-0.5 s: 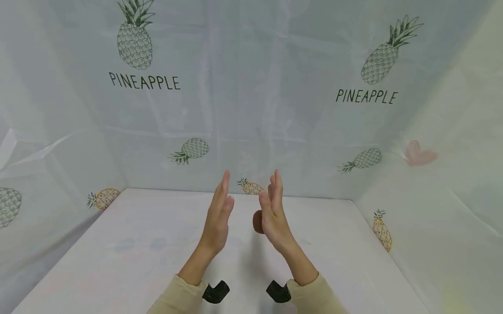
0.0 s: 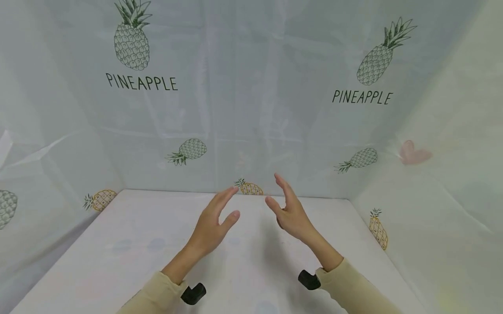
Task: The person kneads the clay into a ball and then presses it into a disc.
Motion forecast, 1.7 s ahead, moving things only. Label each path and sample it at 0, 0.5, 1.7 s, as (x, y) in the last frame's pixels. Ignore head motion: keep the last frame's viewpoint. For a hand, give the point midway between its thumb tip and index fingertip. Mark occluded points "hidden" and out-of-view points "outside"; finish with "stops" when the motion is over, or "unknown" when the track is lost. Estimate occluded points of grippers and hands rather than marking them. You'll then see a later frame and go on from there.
left hand: (240, 202) (245, 226) (254, 234)
right hand: (271, 188) (270, 223) (266, 231)

